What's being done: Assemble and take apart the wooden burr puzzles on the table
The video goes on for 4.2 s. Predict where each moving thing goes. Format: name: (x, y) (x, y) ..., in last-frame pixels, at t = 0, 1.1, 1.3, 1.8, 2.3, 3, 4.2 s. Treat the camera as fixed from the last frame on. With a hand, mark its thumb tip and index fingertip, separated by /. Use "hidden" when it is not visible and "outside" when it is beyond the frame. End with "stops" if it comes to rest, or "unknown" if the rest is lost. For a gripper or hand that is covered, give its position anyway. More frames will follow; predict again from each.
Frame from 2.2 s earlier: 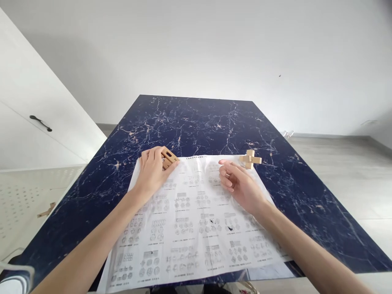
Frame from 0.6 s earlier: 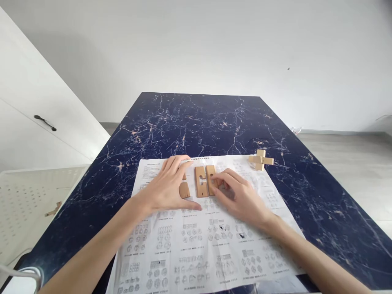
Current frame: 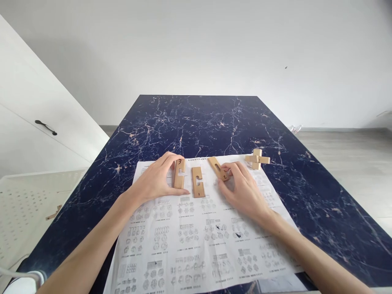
flat notched wooden piece marked 3: (179, 174) (190, 172) (200, 179) (204, 177) (203, 177) (203, 177) (209, 173)
flat slotted wooden piece marked 2: (217, 169) (220, 162) (219, 162) (214, 168) (207, 175) stops
left hand: (190, 194)/(186, 161) (196, 175)/(194, 160) (203, 178)/(207, 178) (202, 176)/(207, 180) (198, 175)/(202, 177) (196, 179)/(188, 177) (204, 178)/(201, 193)
right hand: (220, 180)/(220, 172) (228, 168)/(225, 173) (228, 170)/(224, 173) (219, 181)/(216, 179) (213, 191)/(211, 188) (212, 191)/(210, 190) (215, 191)/(211, 192)

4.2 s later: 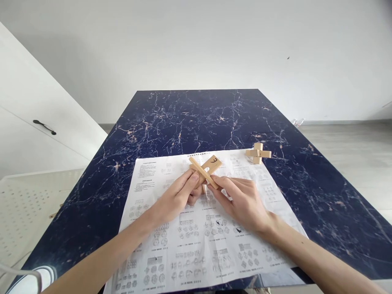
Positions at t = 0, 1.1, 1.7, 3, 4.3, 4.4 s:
flat notched wooden piece marked 3: (207, 169) (208, 168) (182, 146) (188, 154) (194, 163) (194, 163)
flat slotted wooden piece marked 2: (203, 172) (202, 175) (179, 154) (190, 160) (195, 171) (196, 172)
flat C-notched wooden piece marked 1: (194, 187) (194, 187) (194, 187) (230, 158) (220, 165) (218, 166)
left hand: (202, 174)/(199, 189) (203, 176)/(207, 189) (183, 157)/(186, 169) (197, 169)/(204, 167) (204, 177)/(210, 182) (205, 177)/(211, 184)
right hand: (214, 187)/(209, 188) (214, 189)/(207, 189) (205, 192)/(203, 178) (238, 155)/(228, 157) (222, 192)/(213, 150) (223, 192)/(213, 151)

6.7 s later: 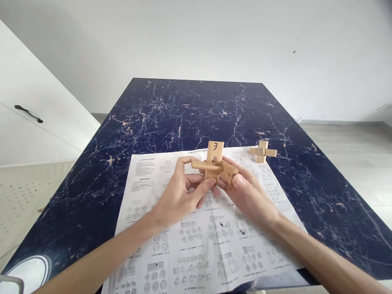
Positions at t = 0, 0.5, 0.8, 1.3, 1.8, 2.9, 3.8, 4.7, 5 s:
flat notched wooden piece marked 3: (214, 159) (211, 161) (212, 162) (211, 163) (212, 164) (217, 168) (295, 170) (288, 184) (288, 184)
flat slotted wooden piece marked 2: (207, 167) (206, 170) (206, 172) (210, 174) (207, 177) (221, 177) (301, 177) (292, 186) (292, 186)
flat C-notched wooden piece marked 1: (227, 172) (225, 173) (225, 174) (223, 178) (225, 177) (220, 181) (289, 178) (287, 185) (287, 185)
left hand: (215, 178)/(205, 164) (214, 181)/(211, 170) (213, 181)/(212, 171) (215, 183)/(209, 160) (217, 185)/(212, 175) (223, 192)/(214, 169) (214, 190)/(210, 168) (142, 227)/(134, 200) (139, 221)/(127, 196)
right hand: (231, 175)/(213, 157) (228, 177)/(211, 159) (226, 177)/(210, 159) (224, 182)/(210, 158) (229, 178)/(209, 162) (215, 192)/(217, 158) (274, 187)/(310, 148) (257, 251)/(247, 235) (266, 251)/(253, 237)

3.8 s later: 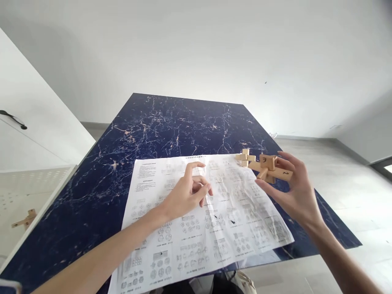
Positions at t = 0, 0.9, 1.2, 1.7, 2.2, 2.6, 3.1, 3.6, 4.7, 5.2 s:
flat notched wooden piece marked 3: (267, 166) (264, 176) stops
flat slotted wooden piece marked 2: (271, 170) (266, 177) stops
small pale wooden block burr puzzle: (245, 158) (245, 158) (245, 158) (245, 158) (245, 158) (245, 158) (245, 158) (245, 158) (226, 254) outside
left hand: (210, 184)/(206, 168) (148, 220)/(139, 197) (144, 215)/(133, 194) (141, 218)/(133, 193) (138, 220)/(136, 197) (139, 224)/(140, 202) (138, 226)/(140, 204) (138, 226)/(139, 205) (150, 254)/(156, 219) outside/(225, 239)
right hand: (254, 180)/(276, 151) (245, 231)/(236, 220) (251, 230)/(241, 223) (252, 232)/(242, 226) (253, 232)/(243, 225) (252, 228)/(242, 218) (235, 197)/(232, 184) (231, 174)/(232, 167) (253, 264)/(228, 249) outside/(229, 281)

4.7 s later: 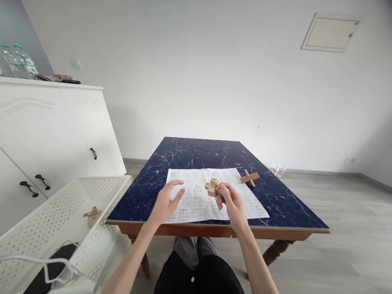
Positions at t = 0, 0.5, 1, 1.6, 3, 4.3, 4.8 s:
small pale wooden block burr puzzle: (214, 188) (209, 194) (215, 193) (211, 190) (207, 190) (212, 193) (208, 193)
left hand: (184, 190)/(185, 184) (216, 203)/(212, 181) (223, 203)/(218, 178) (210, 183)/(215, 183) (213, 188)/(210, 185) (212, 190)/(214, 187) (209, 186)/(210, 189)
right hand: (221, 185)/(216, 191) (218, 195)/(213, 192) (225, 195)/(220, 194) (218, 193)/(212, 190) (212, 194)/(210, 189) (216, 193)/(214, 187) (219, 197)/(222, 190)

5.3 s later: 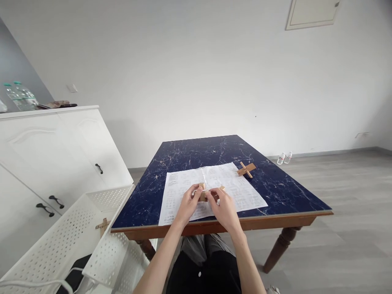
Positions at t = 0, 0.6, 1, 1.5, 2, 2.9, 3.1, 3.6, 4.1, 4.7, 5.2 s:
small pale wooden block burr puzzle: (204, 193) (213, 192) (217, 194) (217, 191) (219, 193) (207, 186) (187, 178) hidden hidden (174, 175) (172, 175)
left hand: (202, 187)/(206, 185) (209, 193)/(211, 189) (213, 199)/(217, 193) (210, 188)/(212, 186) (214, 185)/(212, 186) (210, 187)/(205, 177) (191, 180)/(187, 174) unknown
right hand: (207, 191)/(206, 196) (213, 187)/(212, 198) (215, 186)/(215, 198) (226, 185)/(225, 192) (229, 190)/(228, 193) (232, 193)/(229, 190) (231, 193)/(229, 190) (231, 193)/(228, 192) stops

